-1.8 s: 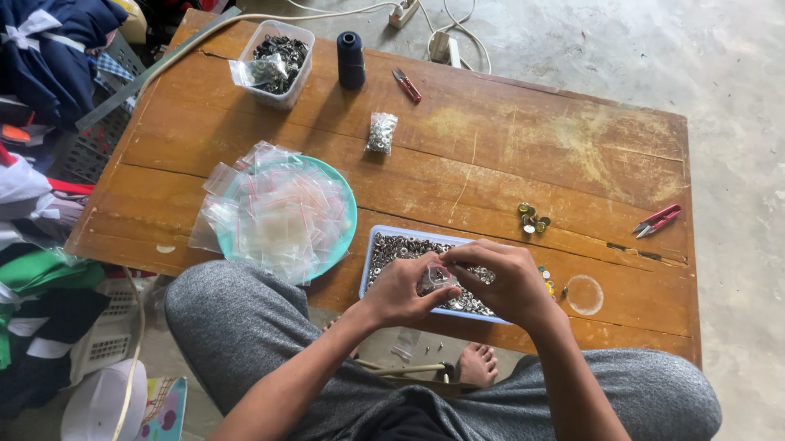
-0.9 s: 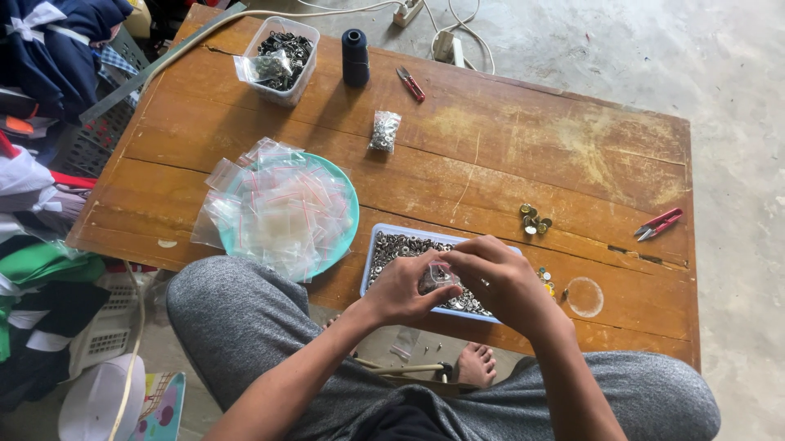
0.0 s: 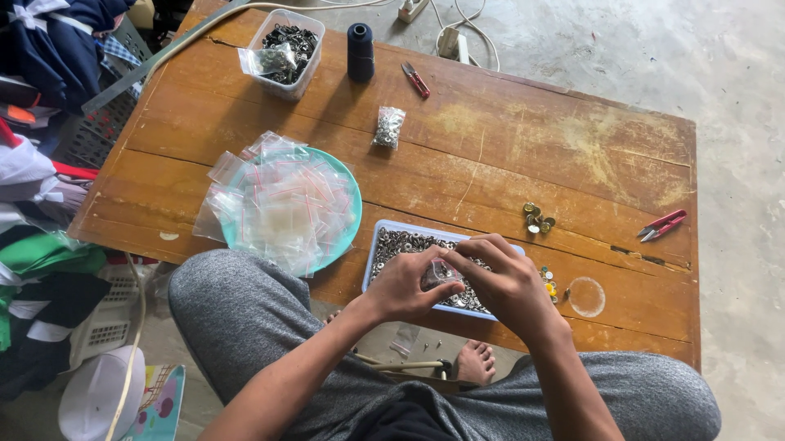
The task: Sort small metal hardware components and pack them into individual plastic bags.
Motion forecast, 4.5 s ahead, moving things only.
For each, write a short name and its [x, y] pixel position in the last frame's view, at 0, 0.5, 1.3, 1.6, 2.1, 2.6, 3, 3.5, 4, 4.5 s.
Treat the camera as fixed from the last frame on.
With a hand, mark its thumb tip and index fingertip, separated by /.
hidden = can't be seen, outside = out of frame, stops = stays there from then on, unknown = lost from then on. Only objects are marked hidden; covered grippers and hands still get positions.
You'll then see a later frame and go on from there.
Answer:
small clear zip bag filled with metal eyelets: [440, 274] [440, 274] [429, 257] [427, 260] [429, 254] [444, 267] [448, 270] [452, 274] [446, 273] [432, 259]
left hand: [462, 286]/[446, 269] [461, 284]/[447, 267] [448, 265]/[450, 244] [449, 263]/[445, 250] [446, 256]/[434, 247] [461, 277]/[457, 262] [464, 289]/[462, 260] [461, 293]/[464, 264] [464, 291]/[462, 268] [447, 279]/[449, 245]
right hand: [466, 259]/[443, 257] [458, 260]/[440, 258] [448, 282]/[445, 259] [460, 271]/[447, 264] [467, 269]/[457, 259] [469, 265]/[454, 251] [474, 261]/[456, 252] [480, 263]/[457, 256] [497, 251]/[467, 247] [489, 260]/[475, 252]

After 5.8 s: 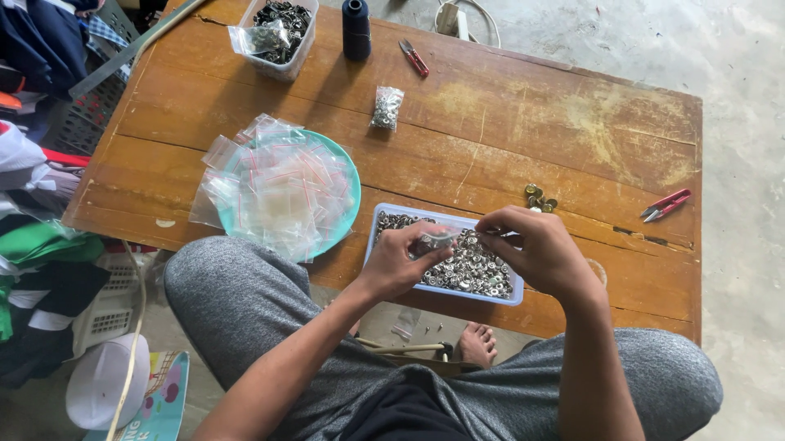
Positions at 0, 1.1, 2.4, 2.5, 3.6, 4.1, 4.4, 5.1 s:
small clear zip bag filled with metal eyelets: [433, 244] [449, 252] [430, 250] [430, 250] [439, 261] [445, 266] [442, 252] [431, 249]
left hand: [454, 251]/[449, 235] [469, 268]/[468, 244] [453, 256]/[443, 240] [450, 251]/[444, 242] [457, 268]/[453, 249] [462, 285]/[463, 251] [458, 269]/[457, 248] [459, 259]/[449, 236]
right hand: [486, 242]/[475, 225] [473, 242]/[459, 233] [461, 261]/[459, 263] [461, 263]/[454, 261] [463, 259]/[453, 251] [473, 255]/[462, 252] [492, 247]/[479, 241] [432, 259]/[441, 262]

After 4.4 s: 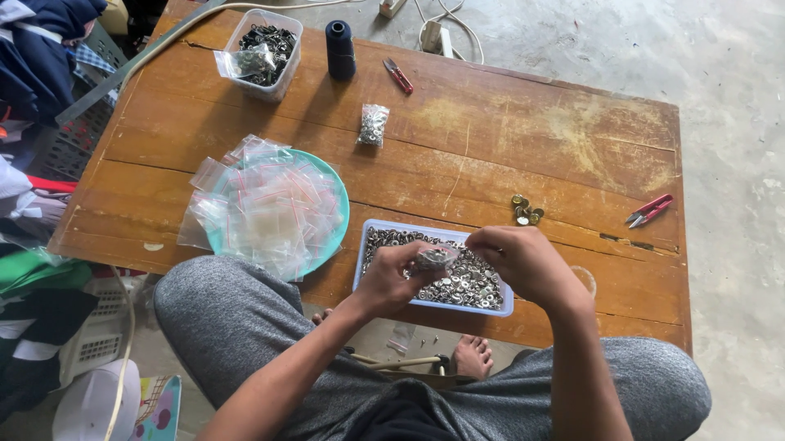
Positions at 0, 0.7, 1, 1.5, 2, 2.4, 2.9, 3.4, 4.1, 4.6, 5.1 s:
left hand: [449, 276]/[448, 255] [449, 266]/[439, 244] [446, 266]/[433, 248] [449, 268]/[443, 255] [454, 281]/[446, 258] [454, 289]/[445, 265] [451, 289]/[447, 267] [449, 277]/[450, 266] [445, 276]/[439, 278] [435, 267]/[429, 273] [436, 276]/[434, 280]
right hand: [482, 253]/[469, 247] [425, 267]/[434, 270] [455, 271]/[449, 266] [467, 261]/[455, 243] [460, 268]/[446, 255] [459, 265]/[439, 258] [464, 262]/[439, 257] [475, 271]/[457, 261] [456, 277]/[451, 270] stops

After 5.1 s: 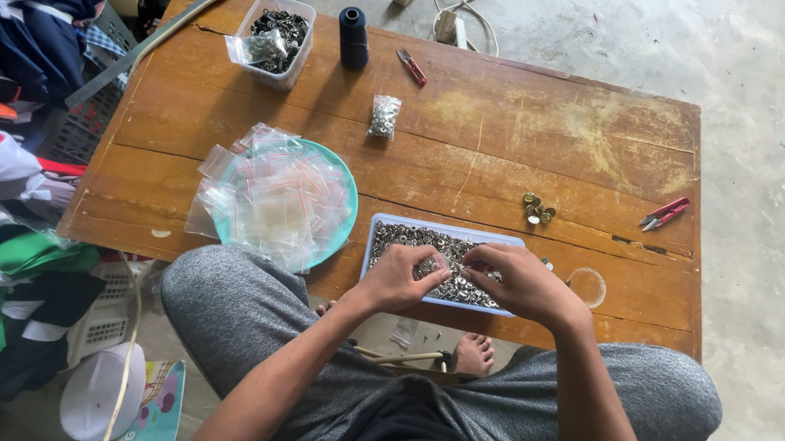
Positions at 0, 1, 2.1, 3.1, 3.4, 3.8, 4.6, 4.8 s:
small clear zip bag filled with metal eyelets: [434, 266] [440, 263] [448, 278] [446, 138] [389, 144] stops
left hand: [445, 272]/[443, 276] [457, 275]/[456, 261] [452, 257]/[466, 261] [482, 309]/[496, 296] [472, 303]/[484, 293] [401, 250]/[407, 241] [243, 226]/[238, 226] [271, 206]/[261, 207]
right hand: [468, 277]/[462, 266] [461, 271]/[457, 262] [464, 264]/[457, 261] [453, 120]/[450, 122] [452, 121]/[449, 118] [477, 147]/[476, 129] [462, 280]/[452, 270] [461, 282]/[451, 274]

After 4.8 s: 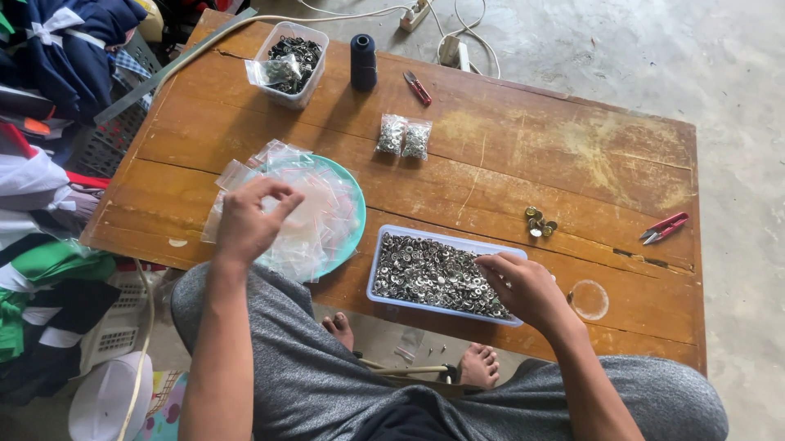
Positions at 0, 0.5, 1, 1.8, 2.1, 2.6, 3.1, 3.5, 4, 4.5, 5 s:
small clear zip bag: [285, 206] [435, 242] [458, 253] [467, 269] [464, 274] [459, 261] [457, 266] [455, 271] [464, 285] [464, 289] [462, 283]
left hand: [305, 195]/[296, 196] [426, 228]/[416, 225] [437, 253]/[433, 229] [465, 277]/[463, 262] [467, 279]/[463, 266] [455, 262]/[447, 263] [475, 289]/[474, 236] [470, 290]/[476, 244] [476, 304]/[483, 267] [471, 299]/[482, 275] [467, 295]/[480, 269]
right hand: [483, 271]/[473, 264] [455, 274]/[447, 265] [490, 245]/[484, 239] [469, 263]/[471, 249] [464, 269]/[469, 251] [460, 262]/[465, 243] [469, 262]/[473, 236] [465, 268]/[469, 229] [458, 281]/[447, 247] [457, 285]/[448, 253] [456, 280]/[442, 255]

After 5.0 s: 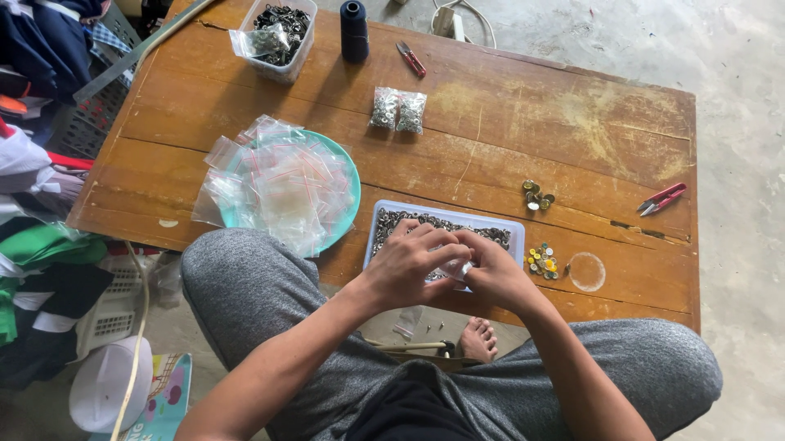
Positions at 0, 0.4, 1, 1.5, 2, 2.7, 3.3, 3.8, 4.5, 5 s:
small clear zip bag: [455, 268] [446, 255] [419, 233] [422, 238] [425, 242] [427, 247] [429, 252] [430, 257] [436, 258] [421, 241]
left hand: [460, 281]/[472, 254] [454, 269]/[459, 241] [428, 249]/[429, 215] [430, 249]/[433, 216] [437, 262]/[439, 218] [439, 261]/[442, 228] [436, 267]/[441, 232] [438, 272]/[442, 233] [450, 273]/[447, 238] [446, 251]/[440, 221]
right hand: [449, 265]/[434, 240] [481, 257]/[467, 224] [419, 261]/[417, 253] [469, 254]/[459, 250] [475, 258]/[465, 248] [452, 267]/[448, 259] [464, 261]/[454, 248] [473, 248]/[460, 237] [468, 256]/[454, 238] [476, 240]/[463, 230]

